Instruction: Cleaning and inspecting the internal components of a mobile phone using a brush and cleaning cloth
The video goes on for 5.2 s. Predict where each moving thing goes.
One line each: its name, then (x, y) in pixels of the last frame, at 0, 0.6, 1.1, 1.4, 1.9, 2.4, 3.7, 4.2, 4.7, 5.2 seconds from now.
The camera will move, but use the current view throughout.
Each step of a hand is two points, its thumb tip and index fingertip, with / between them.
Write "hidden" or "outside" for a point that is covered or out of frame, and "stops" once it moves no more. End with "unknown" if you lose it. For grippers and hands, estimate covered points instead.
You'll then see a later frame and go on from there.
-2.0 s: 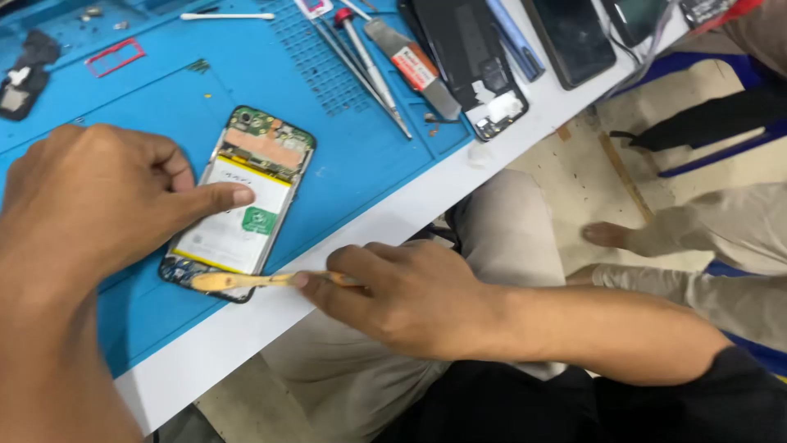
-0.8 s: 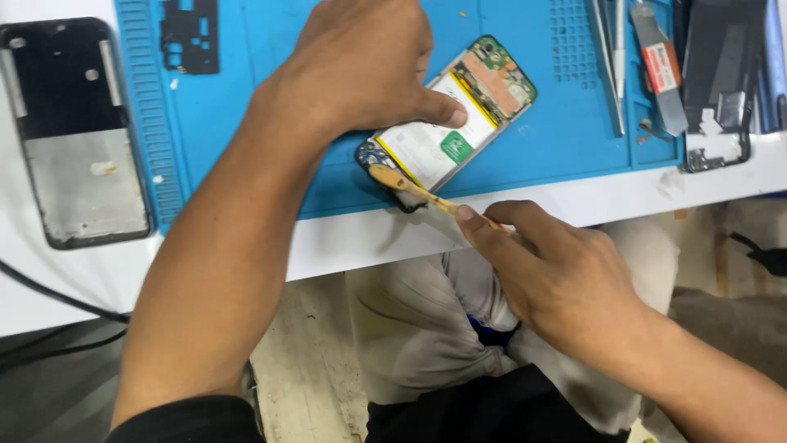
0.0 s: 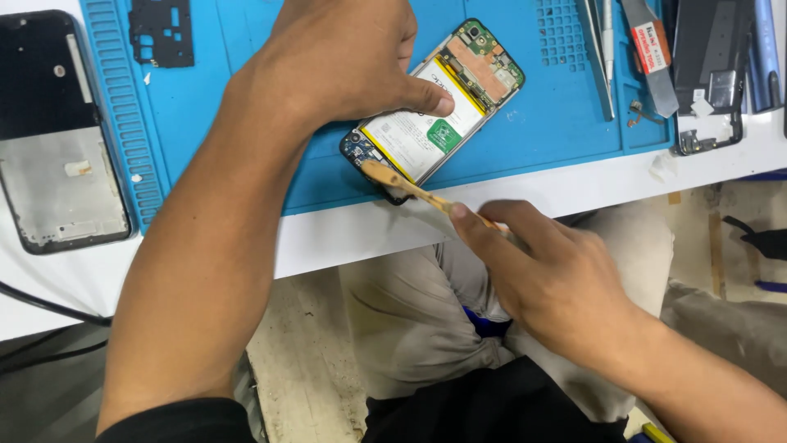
opened phone with exposed battery: (432, 112) (433, 111) (431, 110) (432, 111) (434, 111) (431, 109) (433, 110) (440, 109) (438, 107) (447, 102)
yellow-orange toothbrush: (448, 208) (463, 205) (461, 204) (443, 214) (431, 210) (412, 187) (435, 220) (421, 187) (415, 191) (426, 183)
left hand: (444, 110)/(387, 79) (446, 108)/(382, 87) (443, 111)/(379, 86) (442, 109)/(379, 83) (440, 108)/(371, 85) (433, 103)/(376, 85) (432, 99)/(373, 79) (435, 98)/(378, 86) (440, 89)/(378, 96) (445, 87)/(380, 78)
right hand: (498, 237)/(460, 209) (512, 242)/(473, 203) (512, 257)/(473, 207) (490, 262)/(454, 218) (477, 256)/(441, 211) (457, 239)/(423, 191) (477, 271)/(446, 226) (464, 241)/(431, 187) (436, 256)/(425, 196) (464, 250)/(436, 192)

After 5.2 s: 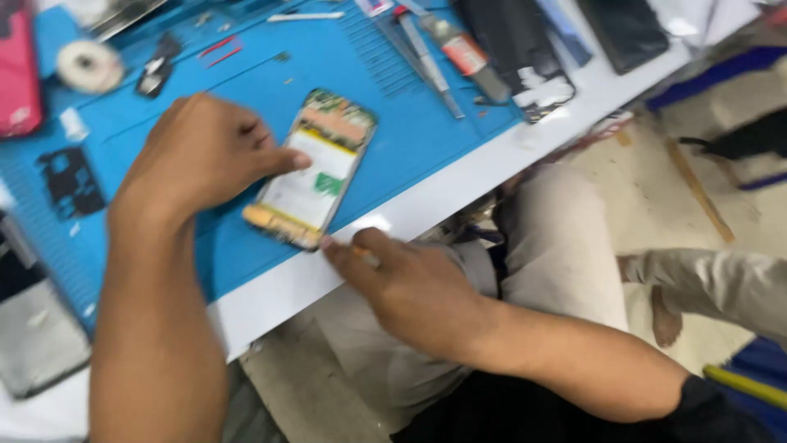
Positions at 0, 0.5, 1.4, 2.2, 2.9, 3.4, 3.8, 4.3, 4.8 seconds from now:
opened phone with exposed battery: (312, 170) (316, 173) (317, 171) (314, 171) (329, 170) (322, 177) (287, 88) (274, 83) (254, 90)
yellow-orange toothbrush: (320, 239) (325, 244) (347, 254) (330, 256) (405, 280) (433, 253) (450, 230) (394, 207) (375, 218)
left hand: (306, 159)/(248, 174) (311, 166)/(258, 169) (312, 165)/(268, 165) (307, 159)/(269, 177) (348, 182)/(266, 183) (339, 173)/(322, 184) (286, 84)/(327, 70) (282, 97)/(315, 60) (285, 92)/(301, 36)
right hand: (376, 280)/(329, 242) (383, 274)/(334, 243) (406, 289)/(353, 255) (384, 298)/(336, 258) (454, 306)/(416, 278) (473, 285)/(446, 250) (469, 275)/(460, 230) (428, 247)/(410, 200) (415, 266)/(387, 219)

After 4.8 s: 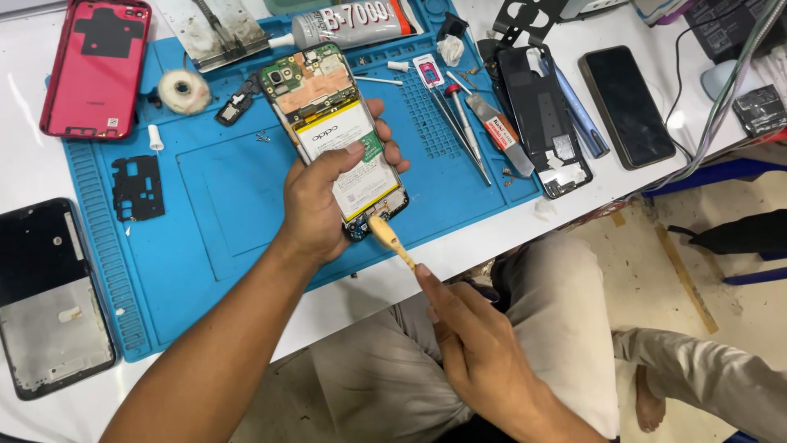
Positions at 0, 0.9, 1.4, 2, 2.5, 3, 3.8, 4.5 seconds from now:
opened phone with exposed battery: (333, 141) (369, 155) (357, 145) (340, 143) (334, 142) (339, 140) (355, 144) (343, 144)
yellow-orange toothbrush: (412, 265) (447, 254) (423, 263) (430, 247) (397, 265) (413, 259) (486, 259) (626, 129)
left hand: (361, 148)/(379, 105) (376, 156)/(392, 117) (372, 153)/(388, 116) (361, 147)/(382, 106) (357, 149)/(382, 107) (358, 149)/(384, 107) (367, 155)/(394, 114) (353, 148)/(383, 107)
right hand: (440, 314)/(426, 268) (475, 303)/(458, 253) (446, 315)/(439, 263) (449, 291)/(441, 249) (428, 308)/(411, 268) (441, 300)/(427, 261) (496, 300)/(498, 252) (579, 168)/(580, 139)

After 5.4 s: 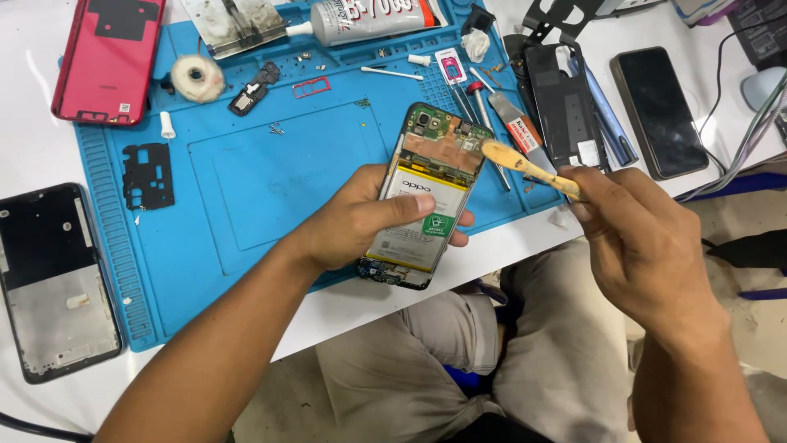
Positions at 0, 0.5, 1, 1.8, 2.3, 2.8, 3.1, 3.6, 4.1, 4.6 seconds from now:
opened phone with exposed battery: (423, 197) (418, 211) (420, 214) (419, 208) (420, 214) (417, 203) (416, 207) stops
yellow-orange toothbrush: (557, 183) (513, 200) (498, 207) (527, 217) (491, 204) (512, 214) (512, 214) (494, 211) (522, 218) (486, 198)
left hand: (431, 204)/(459, 186) (418, 165)/(467, 181) (427, 190)/(468, 198) (425, 184)/(457, 193) (429, 189)/(463, 195) (422, 181)/(453, 198) (423, 183)/(454, 190) stops
right hand: (588, 198)/(569, 170) (545, 219)/(526, 188) (523, 225)/(504, 195) (559, 240)/(539, 208) (518, 221)/(496, 199) (542, 234)/(518, 211) (543, 233)/(522, 209) (517, 234)/(501, 207) (550, 241)/(535, 210) (508, 219)/(488, 191)

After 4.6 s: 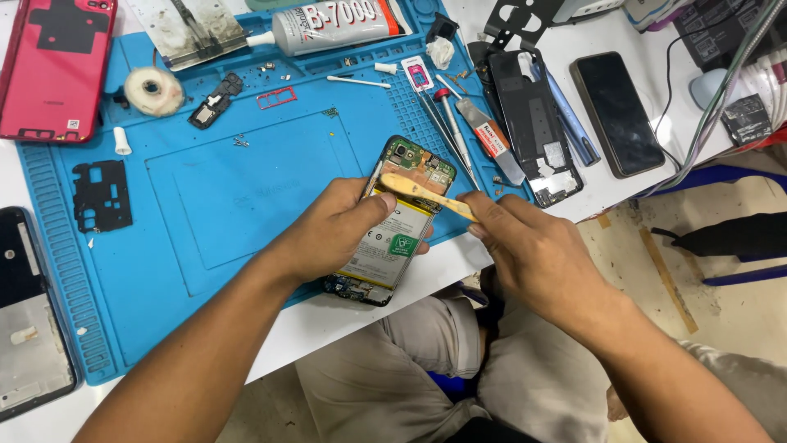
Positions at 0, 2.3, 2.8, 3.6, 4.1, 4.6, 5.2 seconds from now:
opened phone with exposed battery: (391, 221) (384, 215) (378, 203) (393, 213) (376, 195) (364, 186) (364, 188)
left hand: (396, 199)/(427, 201) (383, 177)/(422, 199) (380, 165)/(417, 195) (381, 176)/(417, 174) (359, 155)/(401, 167) (338, 146)/(381, 151) (340, 144)/(388, 154)

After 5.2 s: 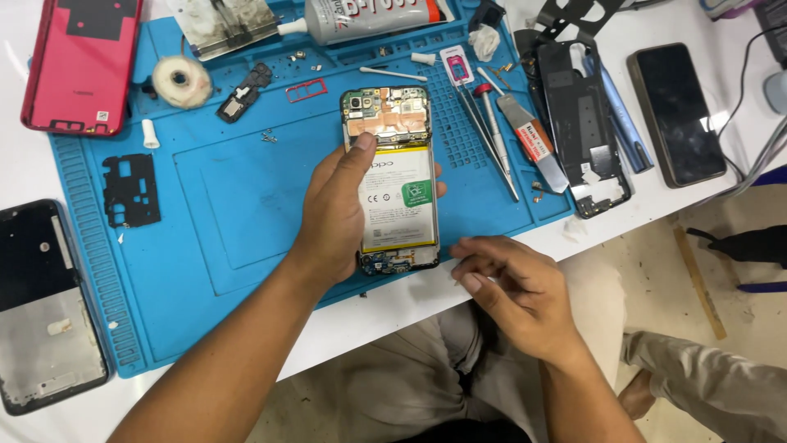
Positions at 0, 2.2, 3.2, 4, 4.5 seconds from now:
left hand: (371, 134)/(420, 144) (375, 146)/(417, 151) (380, 145)/(419, 152) (386, 148)/(426, 154) (383, 150)/(426, 162)
right hand: (469, 277)/(461, 246) (561, 397)/(552, 341) (584, 329)/(512, 313) (496, 326)/(472, 333) (490, 311)/(457, 304)

